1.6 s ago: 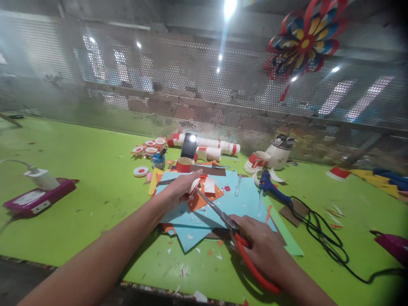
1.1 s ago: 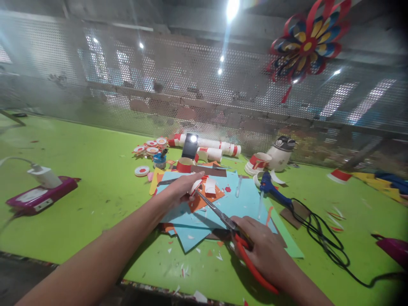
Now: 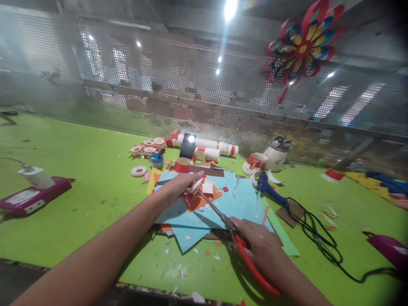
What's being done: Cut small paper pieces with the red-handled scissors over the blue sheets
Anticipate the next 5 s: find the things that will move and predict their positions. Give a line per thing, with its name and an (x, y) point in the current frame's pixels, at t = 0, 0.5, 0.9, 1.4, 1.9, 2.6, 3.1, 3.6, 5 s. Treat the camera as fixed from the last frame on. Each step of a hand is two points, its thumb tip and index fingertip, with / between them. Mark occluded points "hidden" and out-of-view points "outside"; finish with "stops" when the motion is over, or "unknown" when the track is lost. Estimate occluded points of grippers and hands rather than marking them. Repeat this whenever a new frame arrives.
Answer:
red-handled scissors: (234, 232) (234, 231) (234, 230) (234, 230) (235, 232) (240, 227) (240, 230) stops
left hand: (205, 173)/(201, 187) (206, 177)/(204, 180) (206, 177)/(203, 181) (206, 177)/(203, 180) (206, 179)/(204, 183) (202, 172)/(206, 175) (205, 180)/(205, 182) (204, 177)/(203, 180) (206, 180)/(205, 184)
right hand: (237, 240)/(227, 224) (238, 236)/(231, 231) (237, 235)/(230, 229) (238, 236)/(229, 230) (238, 238)/(231, 236) (239, 234)/(227, 225) (239, 238)/(228, 234) stops

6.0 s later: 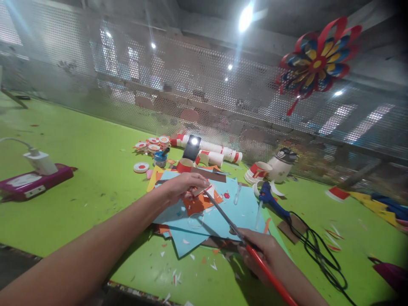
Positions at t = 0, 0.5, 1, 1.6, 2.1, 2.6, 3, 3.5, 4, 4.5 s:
red-handled scissors: (244, 240) (244, 240) (244, 241) (250, 244) (251, 243) (243, 228) (240, 228) (244, 228) stops
small white and red paper disc: (200, 189) (200, 189) (200, 190) (206, 189) (204, 189) (208, 176) (210, 175) (211, 178) stops
left hand: (212, 185)/(208, 187) (212, 185)/(208, 187) (212, 187)/(208, 189) (210, 189)/(215, 185) (201, 203)/(215, 184) (213, 192)/(211, 169) (215, 189)/(213, 167) (219, 193)/(212, 173) stops
right hand: (240, 248)/(233, 250) (241, 249)/(233, 251) (243, 252)/(232, 249) (247, 254)/(235, 248) (247, 255)/(237, 255) (240, 238)/(228, 227) (237, 238)/(232, 218) (243, 239)/(239, 216) (247, 238)/(237, 219) (243, 236)/(233, 220)

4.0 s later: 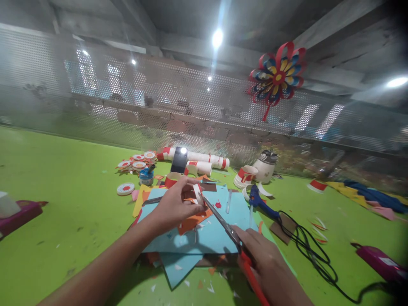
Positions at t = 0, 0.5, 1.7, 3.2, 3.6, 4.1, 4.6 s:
red-handled scissors: (237, 241) (237, 241) (235, 240) (237, 239) (240, 239) (241, 248) (241, 260)
small white and red paper disc: (198, 195) (198, 194) (197, 193) (195, 190) (195, 188) (195, 200) (192, 205)
left hand: (206, 208)/(199, 188) (207, 208)/(200, 188) (207, 205)/(199, 186) (205, 203)/(200, 184) (198, 197)/(203, 177) (192, 189)/(204, 203) (194, 193)/(202, 207)

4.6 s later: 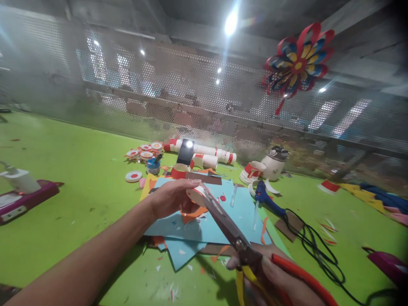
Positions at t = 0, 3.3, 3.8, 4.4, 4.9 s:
red-handled scissors: (245, 251) hidden hidden (253, 240) (250, 213)
small white and red paper disc: (198, 195) (199, 197) (199, 199) (200, 187) (221, 215)
left hand: (200, 183)/(208, 197) (203, 185)/(202, 199) (204, 186)/(206, 203) (200, 177)/(209, 188) (227, 226)/(232, 205)

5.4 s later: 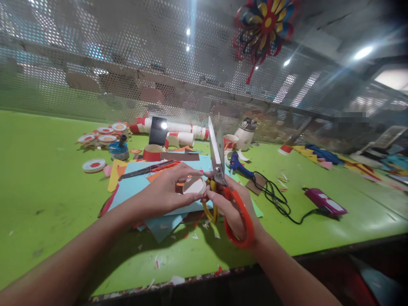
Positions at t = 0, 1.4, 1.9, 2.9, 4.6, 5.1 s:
red-handled scissors: (219, 178) (225, 193) (224, 208) (225, 211) (233, 211) (233, 212)
small white and red paper disc: (194, 186) (185, 173) (182, 163) (182, 164) (180, 168) (186, 167)
left hand: (203, 196)/(207, 178) (190, 169)/(196, 160) (185, 165)/(193, 152) (185, 168)/(195, 157) (182, 175)/(194, 159) (190, 177)/(196, 154)
right hand: (209, 191)/(203, 177) (215, 198)/(213, 186) (216, 226)/(210, 219) (222, 227)/(208, 210) (244, 224)/(218, 220) (225, 229)/(221, 216)

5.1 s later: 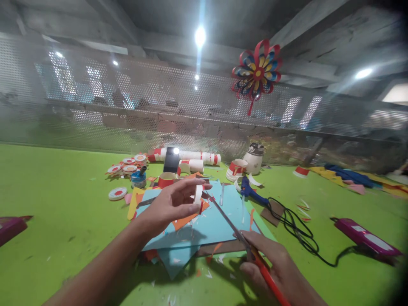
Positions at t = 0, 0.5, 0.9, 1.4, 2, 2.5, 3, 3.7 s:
left hand: (202, 207)/(207, 185) (208, 210)/(213, 186) (206, 202)/(202, 178) (199, 203)/(200, 178) (198, 205)/(201, 180) (200, 206)/(203, 178) (202, 206)/(202, 178) (200, 204)/(200, 177)
right hand: (240, 265)/(235, 250) (234, 262)/(230, 244) (257, 259)/(242, 233) (263, 258)/(245, 226) (267, 262)/(247, 229) (265, 255)/(247, 228) (261, 251)/(247, 230) (262, 254)/(245, 228)

